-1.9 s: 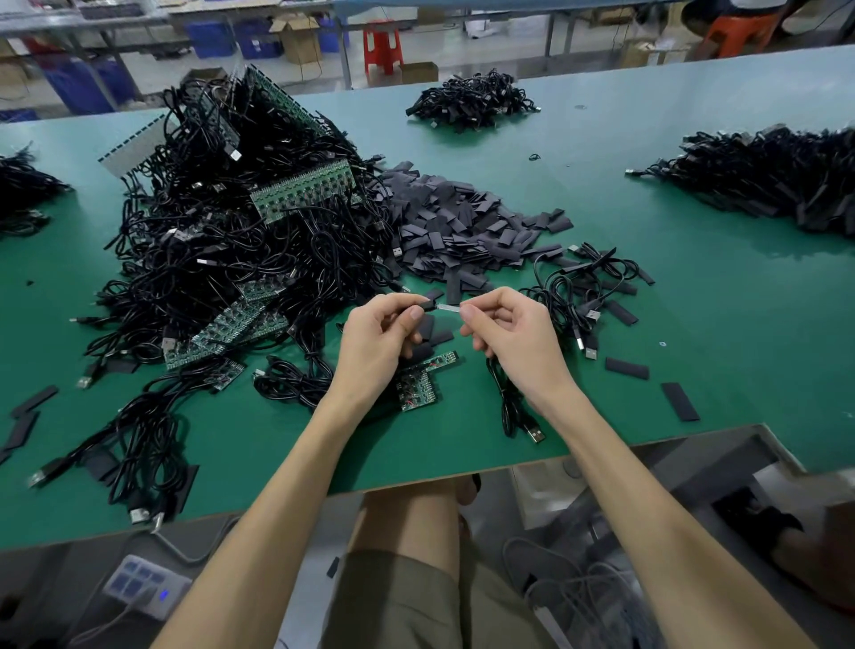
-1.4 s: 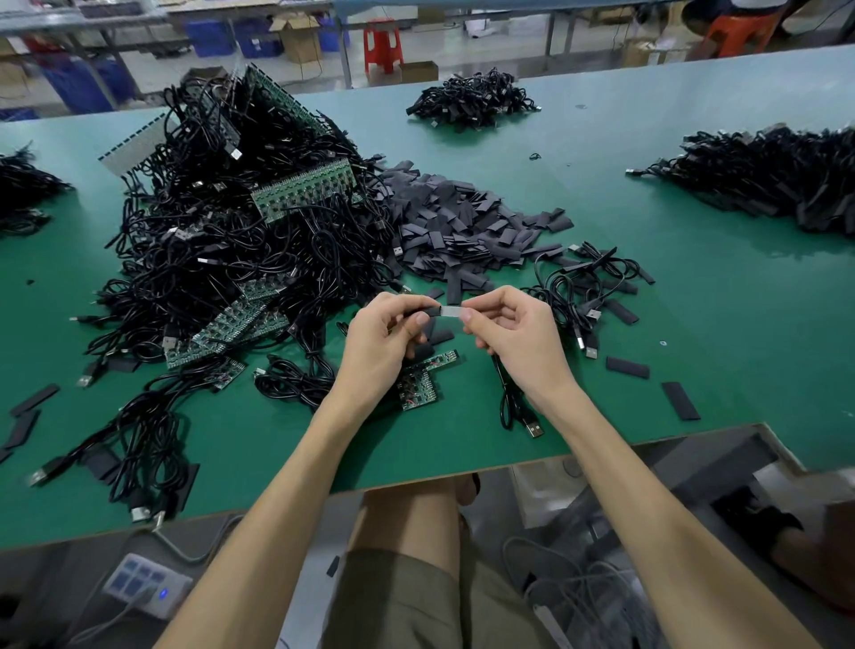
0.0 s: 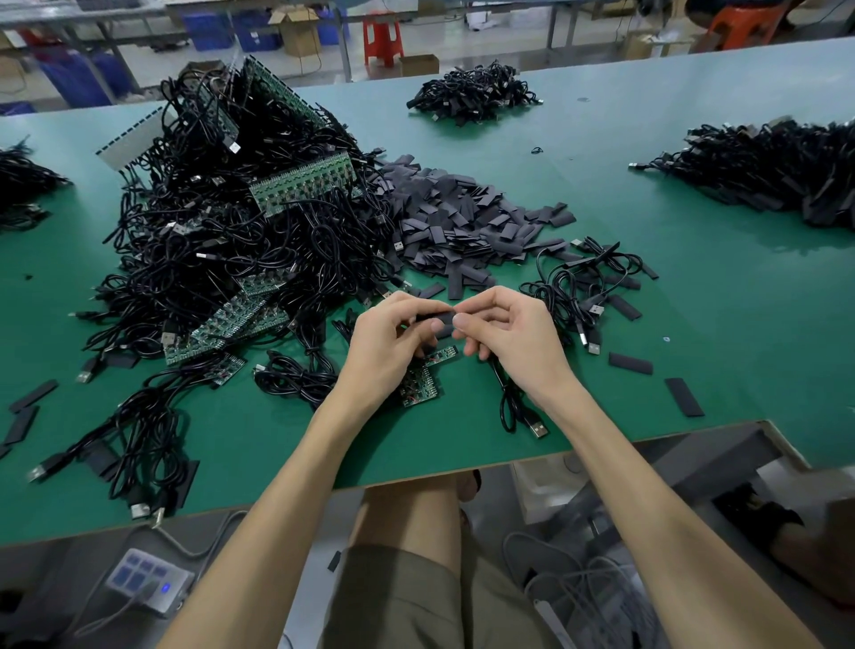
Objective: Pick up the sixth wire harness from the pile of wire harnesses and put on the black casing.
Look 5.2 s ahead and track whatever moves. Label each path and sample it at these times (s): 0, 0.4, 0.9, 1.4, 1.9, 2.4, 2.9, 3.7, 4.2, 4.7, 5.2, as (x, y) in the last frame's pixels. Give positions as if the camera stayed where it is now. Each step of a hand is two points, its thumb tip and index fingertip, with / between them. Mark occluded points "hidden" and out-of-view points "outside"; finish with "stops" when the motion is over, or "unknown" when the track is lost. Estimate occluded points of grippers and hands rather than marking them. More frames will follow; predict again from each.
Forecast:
black USB wire harness with small circuit board: (508, 387) (508, 387) (508, 388) (503, 386) (500, 383) (499, 384) (495, 380) (496, 380) (482, 376) (472, 355) (448, 328)
flat black casing sleeve: (440, 321) (444, 322) (448, 319) (439, 319) (434, 313) (441, 321) (441, 320) (439, 321) (418, 295) hidden hidden
left hand: (435, 322)/(448, 307) (433, 323)/(448, 310) (434, 317)/(447, 319) (426, 300)/(432, 321) (409, 289)/(427, 311) (434, 309)/(438, 318) (435, 303)/(436, 308) (422, 303)/(438, 300) (404, 287)/(409, 275) (435, 296)/(433, 345) (460, 304)/(450, 321)
right hand: (457, 320)/(461, 316) (470, 314)/(461, 312) (464, 312)/(459, 312) (460, 324)/(456, 320) (460, 320)/(460, 320) (455, 324)/(456, 323) (454, 323)/(457, 319) (450, 328)/(458, 323) (447, 322)/(443, 326) (477, 292)/(464, 299) (498, 282)/(483, 276)

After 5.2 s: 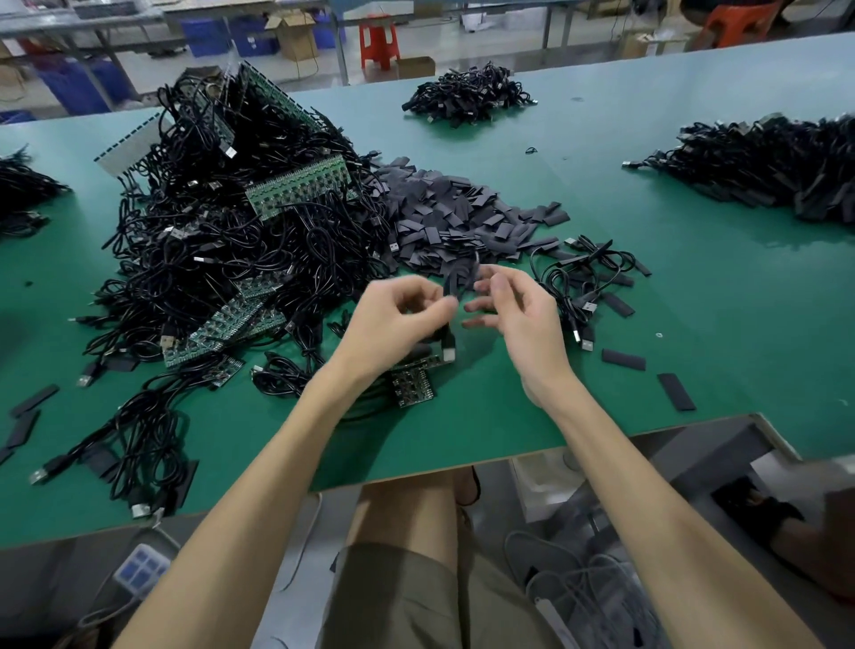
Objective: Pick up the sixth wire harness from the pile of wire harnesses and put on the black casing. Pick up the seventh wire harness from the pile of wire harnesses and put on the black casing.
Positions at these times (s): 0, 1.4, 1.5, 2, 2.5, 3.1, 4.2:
black USB wire harness with small circuit board: (427, 363) (436, 357) (437, 352) (437, 338) (443, 343) (450, 330) (439, 325)
left hand: (454, 304)/(445, 320) (430, 364)/(420, 353) (429, 357)/(421, 351) (431, 315)/(428, 315) (419, 344)/(406, 342) (428, 346)/(424, 339) (418, 332)/(418, 319)
right hand: (492, 281)/(477, 276) (440, 328)/(441, 318) (444, 324)/(442, 317) (483, 287)/(477, 299) (500, 279)/(492, 287) (490, 286)/(482, 273) (454, 309)/(442, 305)

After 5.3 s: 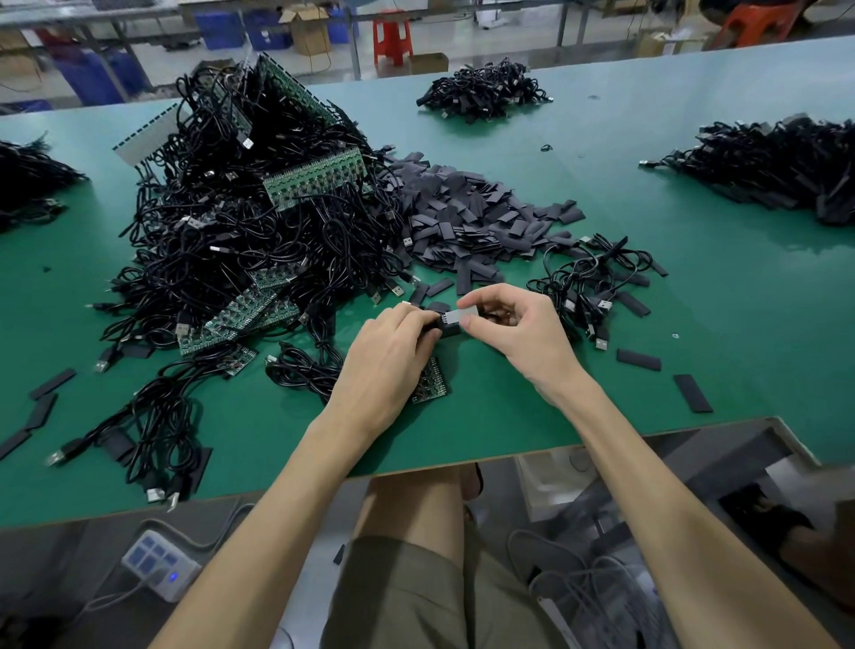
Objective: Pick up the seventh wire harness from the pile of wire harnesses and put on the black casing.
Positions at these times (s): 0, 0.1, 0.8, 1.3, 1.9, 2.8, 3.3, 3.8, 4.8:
left hand: (433, 331)/(429, 317) (432, 330)/(429, 317) (430, 331)/(431, 317) (421, 343)/(433, 316) (433, 335)/(437, 316) (440, 338)/(438, 322) (434, 342)/(438, 325) (437, 340)/(446, 324) (427, 345)/(433, 332)
right hand: (461, 318)/(460, 310) (459, 318)/(459, 310) (458, 320)/(457, 314) (456, 323)/(458, 317) (449, 332)/(451, 320) (454, 330)/(459, 325) (454, 327)/(466, 329) (451, 331)/(465, 331) (450, 337)/(451, 328)

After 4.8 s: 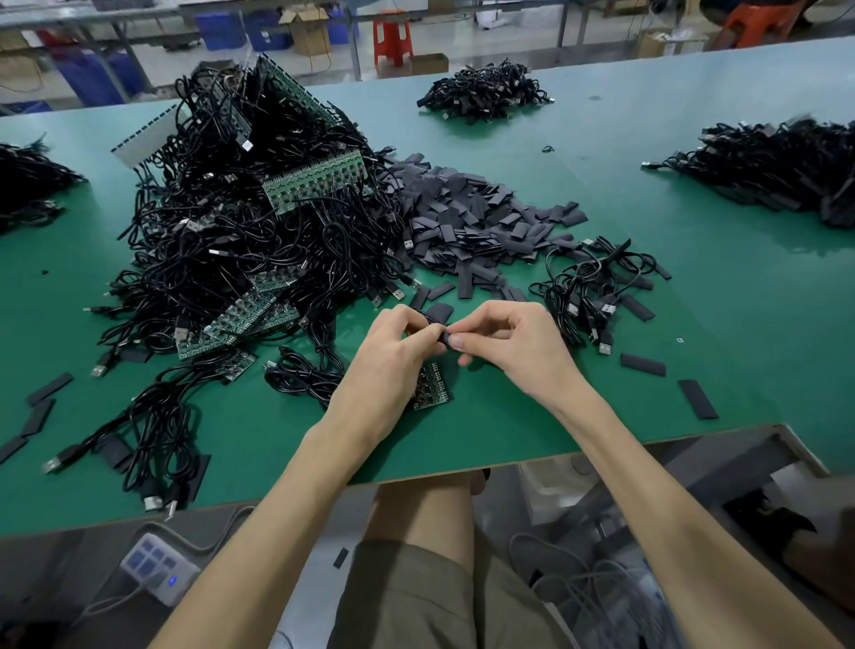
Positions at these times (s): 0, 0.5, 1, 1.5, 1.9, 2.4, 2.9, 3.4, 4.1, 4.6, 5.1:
black USB wire harness with small circuit board: (452, 336) (456, 330) (454, 332) (467, 320) (466, 321) (460, 324) (458, 325) (457, 321) (448, 322) (461, 319) (457, 325)
flat black casing sleeve: (444, 336) (448, 332) (447, 333) (445, 322) (446, 324) (444, 330) (445, 333) (448, 324) (447, 330) (439, 313) hidden
left hand: (428, 349)/(435, 336) (425, 335)/(434, 322) (451, 337)/(437, 329) (429, 330)/(429, 315) (439, 338)/(432, 319) (436, 338)/(431, 321) (440, 339)/(436, 323) (433, 325)/(426, 329) (439, 331)/(435, 336) (437, 323)/(432, 325) (449, 339)/(445, 321)
right hand: (452, 342)/(453, 333) (461, 329)/(459, 321) (459, 336)/(458, 328) (470, 320)/(470, 311) (470, 321)/(469, 313) (466, 328)/(463, 321) (471, 331)/(464, 325) (466, 323)/(464, 318) (456, 332)/(458, 324) (468, 313)/(466, 316) (477, 301)/(478, 308)

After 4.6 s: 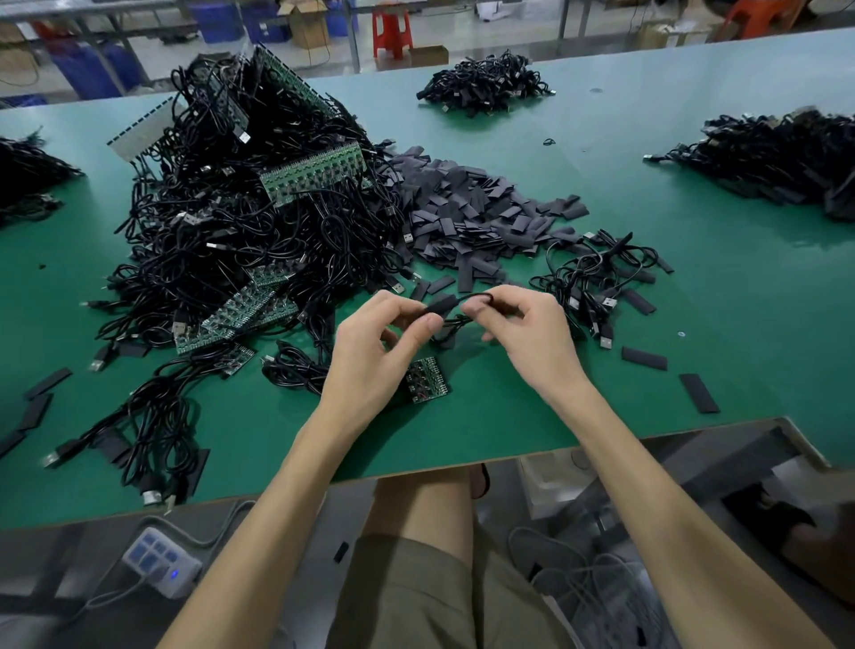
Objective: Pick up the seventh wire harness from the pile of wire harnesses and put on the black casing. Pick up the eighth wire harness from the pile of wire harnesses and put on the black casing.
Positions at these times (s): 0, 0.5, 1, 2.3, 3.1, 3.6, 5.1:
black USB wire harness with small circuit board: (461, 313) (457, 319) (433, 269) hidden hidden hidden hidden
black USB wire harness with small circuit board: hidden hidden (438, 377) (450, 356) (456, 314) (459, 318) (485, 301)
green circuit board panel with black cables: (425, 380) (425, 380) (425, 380) (433, 361) (449, 327) (460, 335) (450, 376)
left hand: (437, 317)/(432, 319) (449, 333)/(445, 315) (422, 281)/(424, 273) (436, 384)/(407, 349) (449, 301)/(444, 316) (452, 314)/(455, 314) (487, 300)/(492, 296)
right hand: (468, 307)/(467, 310) (477, 295)/(478, 302) (499, 278)/(484, 291) (453, 318)/(453, 314) (458, 314)/(456, 316) (462, 321)/(474, 334) (437, 353)/(435, 333)

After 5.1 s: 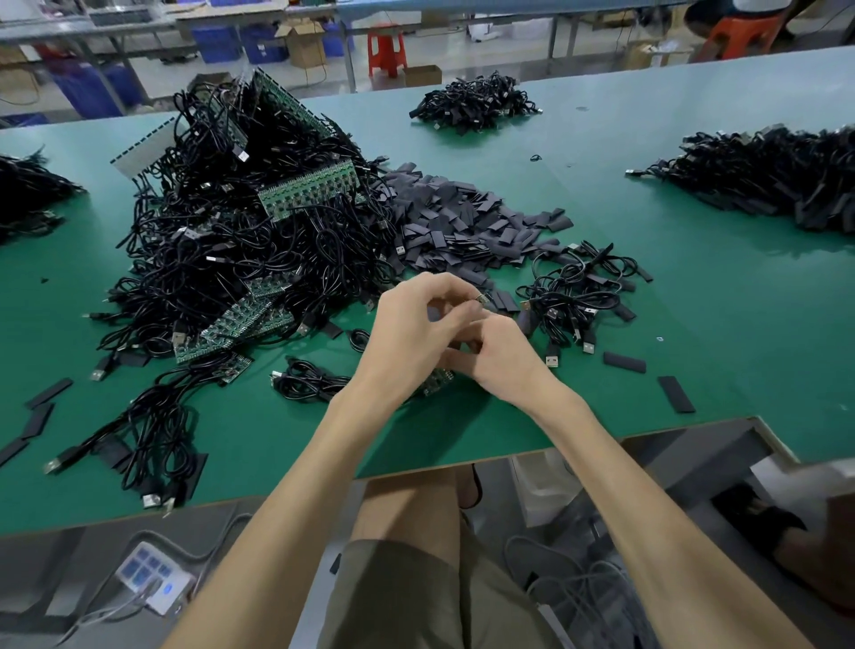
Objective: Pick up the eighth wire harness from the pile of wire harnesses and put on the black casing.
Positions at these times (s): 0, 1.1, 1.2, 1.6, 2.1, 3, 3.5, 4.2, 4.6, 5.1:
black USB wire harness with small circuit board: (470, 308) (454, 299) (451, 297) (450, 299) (445, 296) (451, 323) (471, 312) (460, 307) (455, 305) (450, 309)
flat black casing sleeve: hidden (438, 340) (440, 340) (447, 341) (441, 335) (430, 324) (438, 318) (431, 308) stops
left hand: (473, 307)/(477, 303) (423, 342)/(427, 324) (453, 345)/(452, 321) (446, 329)/(436, 333) (455, 339)/(437, 334) (433, 310)/(424, 310) (444, 325)/(444, 305) (423, 314)/(426, 306) stops
right hand: (427, 358)/(424, 339) (497, 279)/(471, 277) (494, 282)/(473, 276) (487, 282)/(466, 275) (477, 288)/(449, 308) (442, 333)/(433, 313) (454, 317)/(447, 309) (474, 290)/(453, 317) (464, 302)/(448, 299) (462, 309)/(445, 297)

